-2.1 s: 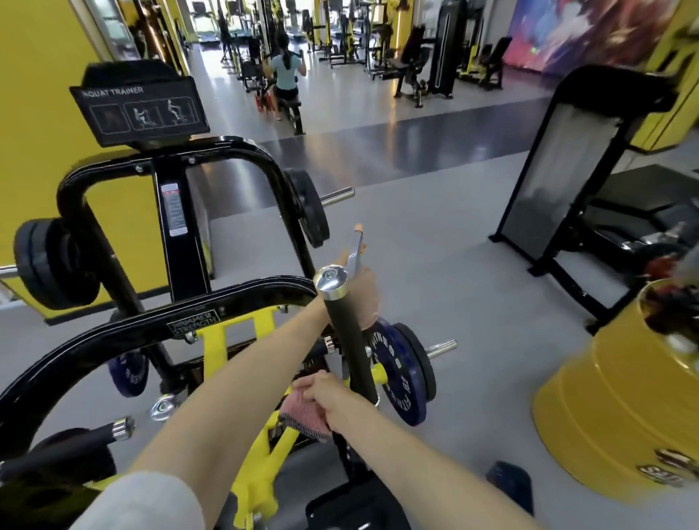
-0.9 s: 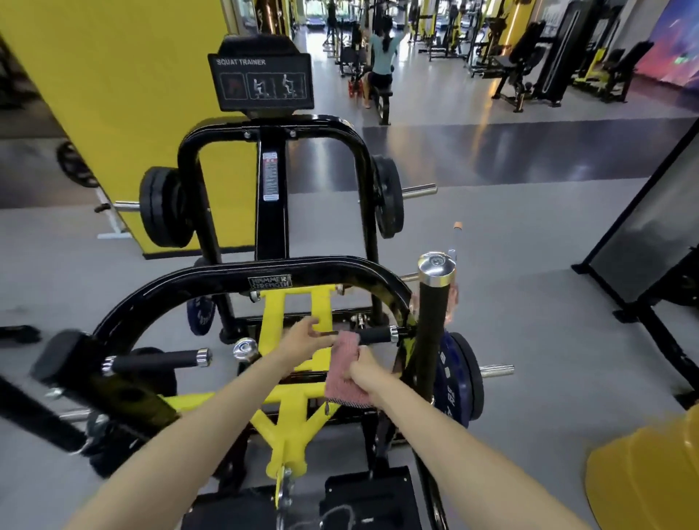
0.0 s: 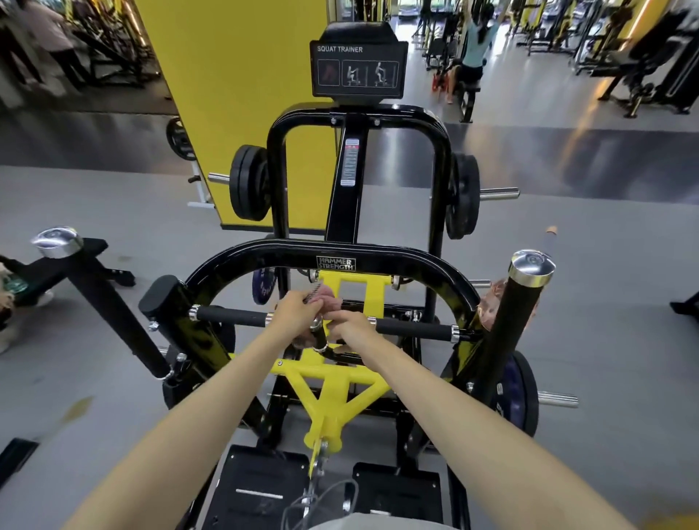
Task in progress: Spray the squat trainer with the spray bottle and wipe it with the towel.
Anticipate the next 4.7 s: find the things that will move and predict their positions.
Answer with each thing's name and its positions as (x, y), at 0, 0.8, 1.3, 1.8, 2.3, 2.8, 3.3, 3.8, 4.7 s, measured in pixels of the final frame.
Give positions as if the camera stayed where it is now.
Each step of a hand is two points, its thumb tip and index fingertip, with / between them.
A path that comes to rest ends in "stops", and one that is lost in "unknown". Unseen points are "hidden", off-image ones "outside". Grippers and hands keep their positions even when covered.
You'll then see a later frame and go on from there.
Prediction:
pink towel: (319, 306) (317, 311) (282, 329) (306, 351) (305, 375) (302, 355) (289, 339) (295, 342) (298, 317)
left hand: (320, 301)/(320, 311) (298, 316)/(305, 301) (277, 316)/(283, 302) (298, 331)/(310, 321) (309, 350)/(309, 361) (303, 335)/(307, 336) (298, 318)/(309, 323) (309, 334)/(309, 334) (310, 310)/(319, 315)
right hand: (332, 338)/(320, 318) (345, 339)/(327, 343) (325, 322)/(328, 313) (303, 330)/(314, 318) (306, 329)/(316, 317) (307, 330)/(318, 319) (307, 330)/(314, 318) (309, 328)/(318, 316) (312, 329)/(335, 312)

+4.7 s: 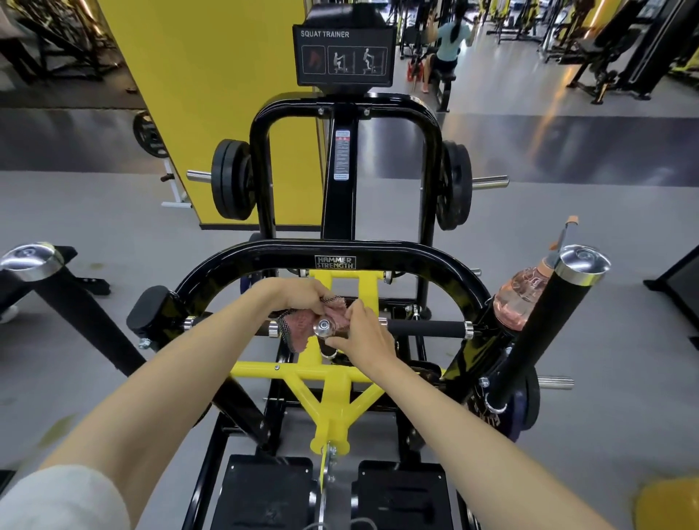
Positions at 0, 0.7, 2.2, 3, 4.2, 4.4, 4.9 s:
pink towel: (309, 323) (329, 343) (324, 368) (323, 361) (311, 374) (330, 373) (321, 356)
left hand: (321, 315)/(332, 320) (347, 317)/(340, 303) (327, 324)/(322, 309) (329, 326)/(334, 331) (305, 345)/(306, 352) (319, 345)/(316, 355) (313, 344)/(315, 333)
right hand: (326, 336)/(348, 316) (356, 307)/(340, 324) (329, 352)/(337, 349) (326, 355)/(332, 332) (314, 326)/(316, 319) (315, 323)/(318, 316) (319, 323)/(319, 319)

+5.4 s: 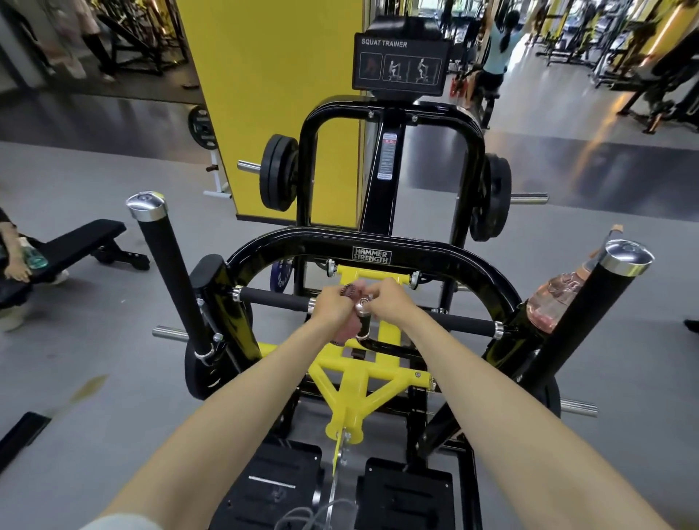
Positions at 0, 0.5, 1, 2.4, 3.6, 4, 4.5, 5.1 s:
pink towel: (349, 320) (368, 308) (373, 309) (443, 372) (362, 332) (421, 356) (380, 349) (337, 356)
left hand: (352, 298)/(362, 298) (338, 334)/(355, 314) (355, 324)/(365, 311) (444, 380)/(441, 361) (381, 345)/(375, 344) (460, 363)/(455, 364) (410, 355)/(419, 344) (337, 361)/(347, 353)
right hand: (364, 308)/(358, 302) (377, 302)/(364, 302) (389, 308)/(368, 300) (466, 380)/(464, 361) (465, 383)/(463, 361) (457, 370)/(456, 365) (457, 382)/(456, 356) (440, 380)/(445, 353)

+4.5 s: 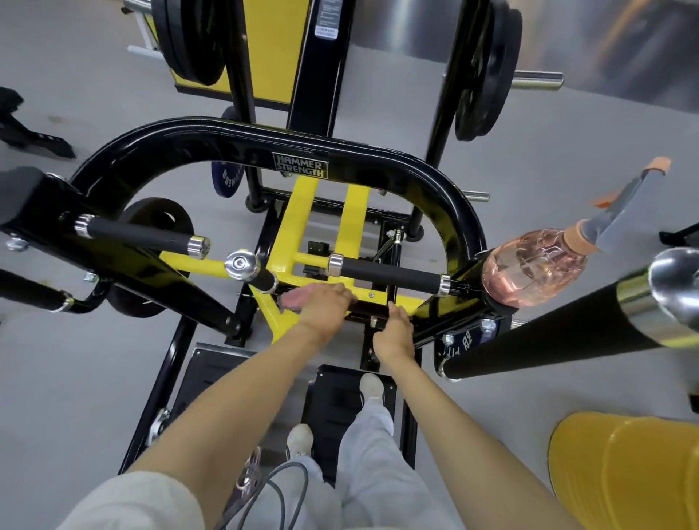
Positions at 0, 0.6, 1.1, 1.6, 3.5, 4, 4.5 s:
pink towel: (298, 296) (236, 309) (286, 323) (373, 334) hidden (385, 321) (375, 336)
left hand: (335, 304)/(350, 289) (237, 315)/(249, 307) (270, 315)/(280, 284) (367, 329)/(373, 313) unknown
right hand: (388, 335)/(393, 302) (367, 334)/(380, 300) (364, 334)/(380, 300) (377, 325)/(372, 298) (377, 340)/(381, 302) (387, 323)/(390, 298) (405, 355)/(409, 325)

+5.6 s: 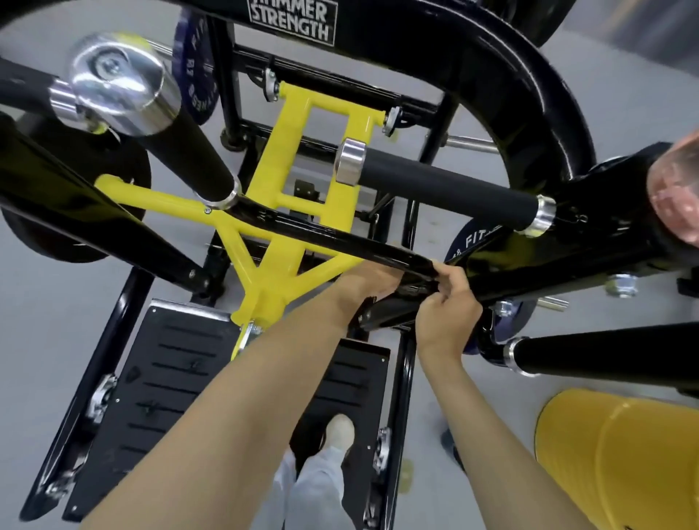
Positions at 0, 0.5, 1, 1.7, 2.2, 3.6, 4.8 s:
pink spray bottle: (677, 191) (677, 191) (677, 191) (677, 191) (677, 191) (677, 191) (695, 141)
pink towel: hidden (415, 300) (424, 297) (440, 296) (405, 276) (452, 300) (582, 222)
left hand: (402, 271)/(406, 282) (407, 303)/(424, 268) (424, 301)/(429, 290) (430, 308)/(451, 295) (396, 274)/(415, 276) (449, 275)/(483, 262) (626, 177)/(667, 167)
right hand: (442, 301)/(433, 263) (430, 316)/(447, 264) (435, 309)/(441, 268) (447, 306)/(471, 272) (431, 304)/(439, 271) (546, 391)/(520, 401) outside

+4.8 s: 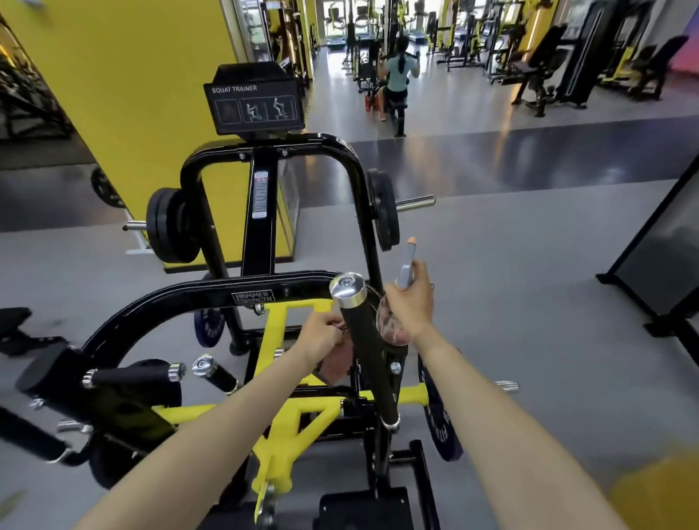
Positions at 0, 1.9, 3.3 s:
pink spray bottle: (398, 308) (431, 406) (434, 403)
pink towel: (336, 358) (393, 308) (392, 308)
left hand: (341, 343)/(353, 335) (387, 306)/(393, 308) (391, 307)/(396, 310)
right hand: (390, 285)/(401, 267) (421, 373)/(427, 367) (425, 366)/(427, 356)

